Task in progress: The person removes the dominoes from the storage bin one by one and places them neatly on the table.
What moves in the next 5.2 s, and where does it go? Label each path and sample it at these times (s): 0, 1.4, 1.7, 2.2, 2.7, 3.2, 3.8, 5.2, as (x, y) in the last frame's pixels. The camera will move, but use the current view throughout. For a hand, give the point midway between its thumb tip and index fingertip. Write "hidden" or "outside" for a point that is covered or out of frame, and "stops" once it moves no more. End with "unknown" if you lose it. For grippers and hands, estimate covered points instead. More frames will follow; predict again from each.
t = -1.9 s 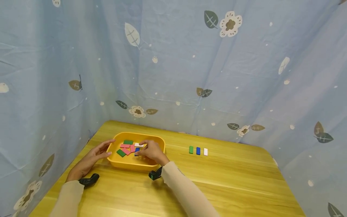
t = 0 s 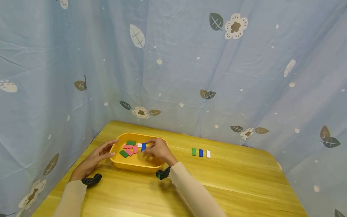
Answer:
blue domino: (144, 147) (174, 143) (182, 143) (199, 148) (211, 152) (217, 155) stops
right hand: (142, 148) (172, 143) (180, 144) (197, 148) (209, 152) (215, 155) (215, 156) (212, 146)

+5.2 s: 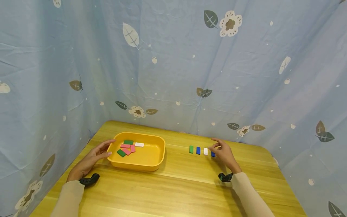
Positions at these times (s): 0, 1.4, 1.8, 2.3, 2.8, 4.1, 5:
right hand: (209, 143) (166, 137) (151, 140) (138, 144) (132, 150) (130, 151) (130, 153)

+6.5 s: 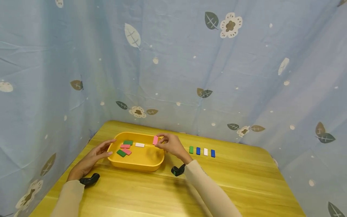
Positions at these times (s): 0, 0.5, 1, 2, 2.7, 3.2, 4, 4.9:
pink domino: (156, 140) (173, 143) (189, 145) (219, 152) (222, 155) stops
right hand: (153, 141) (171, 143) (188, 145) (218, 153) (221, 155) (221, 154) (220, 151) (201, 138)

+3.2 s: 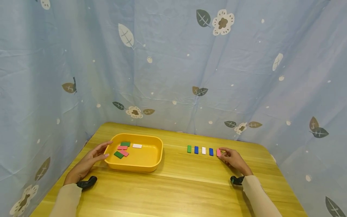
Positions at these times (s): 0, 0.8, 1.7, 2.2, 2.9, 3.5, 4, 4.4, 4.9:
right hand: (218, 153) (218, 150) (198, 137) (179, 135) (156, 137) (143, 140) (137, 142) stops

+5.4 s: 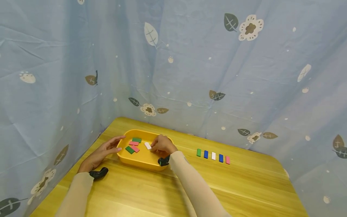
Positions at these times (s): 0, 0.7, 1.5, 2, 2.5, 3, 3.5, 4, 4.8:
white domino: (147, 145) (146, 146) (146, 144) (153, 139) (167, 139) (179, 142) (191, 149) (198, 158) (200, 162)
right hand: (149, 150) (144, 147) (144, 145) (151, 139) (165, 140) (177, 143) (189, 150) (196, 159) (198, 163)

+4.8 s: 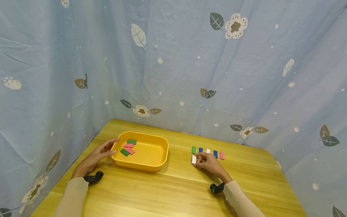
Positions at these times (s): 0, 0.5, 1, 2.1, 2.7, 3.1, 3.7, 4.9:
right hand: (192, 161) (192, 161) (191, 157) (155, 145) (138, 147) (131, 148) (130, 153) (126, 156)

